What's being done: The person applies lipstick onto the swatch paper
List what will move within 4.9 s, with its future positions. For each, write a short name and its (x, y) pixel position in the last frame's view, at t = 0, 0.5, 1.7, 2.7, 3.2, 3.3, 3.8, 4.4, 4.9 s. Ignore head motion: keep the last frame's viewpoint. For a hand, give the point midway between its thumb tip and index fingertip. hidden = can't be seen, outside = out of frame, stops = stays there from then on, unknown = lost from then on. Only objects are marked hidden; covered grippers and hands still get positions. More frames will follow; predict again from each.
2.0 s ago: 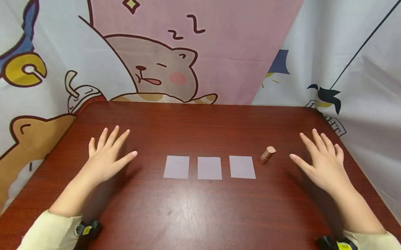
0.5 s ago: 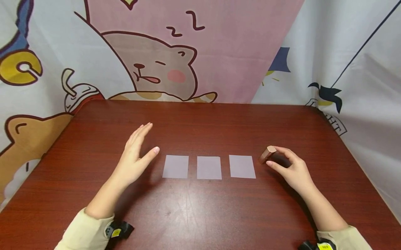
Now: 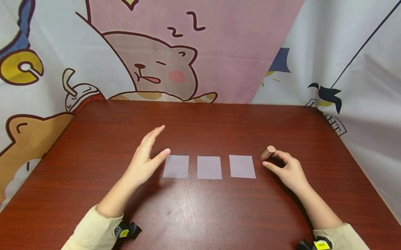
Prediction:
rose-gold lipstick tube: (264, 158) (264, 157) (246, 152) (237, 140) (234, 133) (234, 132) (231, 135) stops
rose-gold lipstick cap: (269, 151) (269, 151) (251, 145) (236, 131) (229, 122) (227, 120) (221, 124) (219, 125) (217, 125)
right hand: (272, 160) (270, 161) (252, 156) (240, 143) (237, 133) (236, 132) (233, 136) stops

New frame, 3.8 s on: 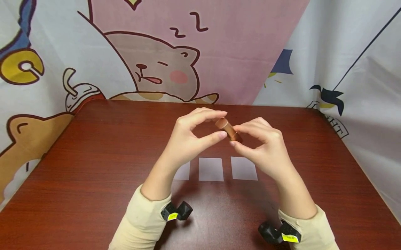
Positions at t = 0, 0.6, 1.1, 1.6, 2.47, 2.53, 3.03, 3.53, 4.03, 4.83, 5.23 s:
rose-gold lipstick tube: (235, 137) (234, 137) (234, 137) (236, 125) (238, 125) (238, 124) (239, 123) hidden hidden (239, 123) (239, 124)
rose-gold lipstick cap: (224, 126) (222, 128) (220, 127) hidden (167, 105) (165, 105) (160, 108) (159, 117) (159, 122) (161, 129) (161, 130)
left hand: (230, 125) (228, 126) (224, 126) (181, 103) (170, 106) (169, 106) (164, 110) (162, 117) (163, 122) (164, 129) (163, 130)
right hand: (237, 138) (236, 137) (234, 137) (242, 131) (245, 129) stops

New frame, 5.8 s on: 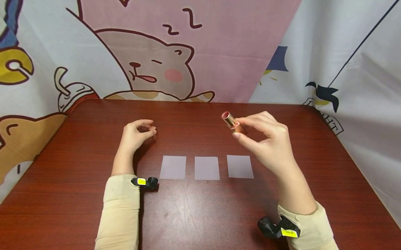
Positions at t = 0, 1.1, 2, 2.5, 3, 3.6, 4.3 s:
rose-gold lipstick tube: (232, 123) (231, 124) (229, 124) hidden hidden (223, 128) (222, 129)
left hand: (158, 126) (166, 103) (192, 107) (209, 115) (219, 121) (226, 124) (225, 127)

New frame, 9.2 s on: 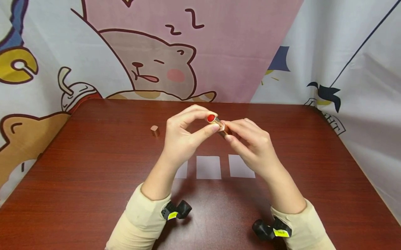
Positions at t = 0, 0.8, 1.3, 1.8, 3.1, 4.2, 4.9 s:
left hand: (222, 123) (222, 123) (222, 122) (223, 123) (216, 125) (177, 142) (178, 155)
right hand: (229, 131) (230, 128) (231, 131) (231, 130) (236, 127) (231, 127) (227, 129)

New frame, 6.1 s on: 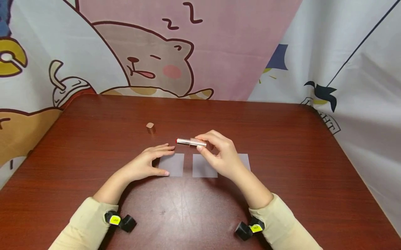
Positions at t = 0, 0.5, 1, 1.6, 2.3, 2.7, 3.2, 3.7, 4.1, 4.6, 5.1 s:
rose-gold lipstick tube: (191, 142) (187, 148) (185, 151) (186, 153) (182, 155) (181, 155) (180, 156) (180, 160) (180, 161) (182, 159) (184, 154)
right hand: (200, 144) (196, 149) (193, 153) (191, 153) (186, 154) (184, 155) (183, 156) (184, 160) (184, 161) (186, 158) (190, 152)

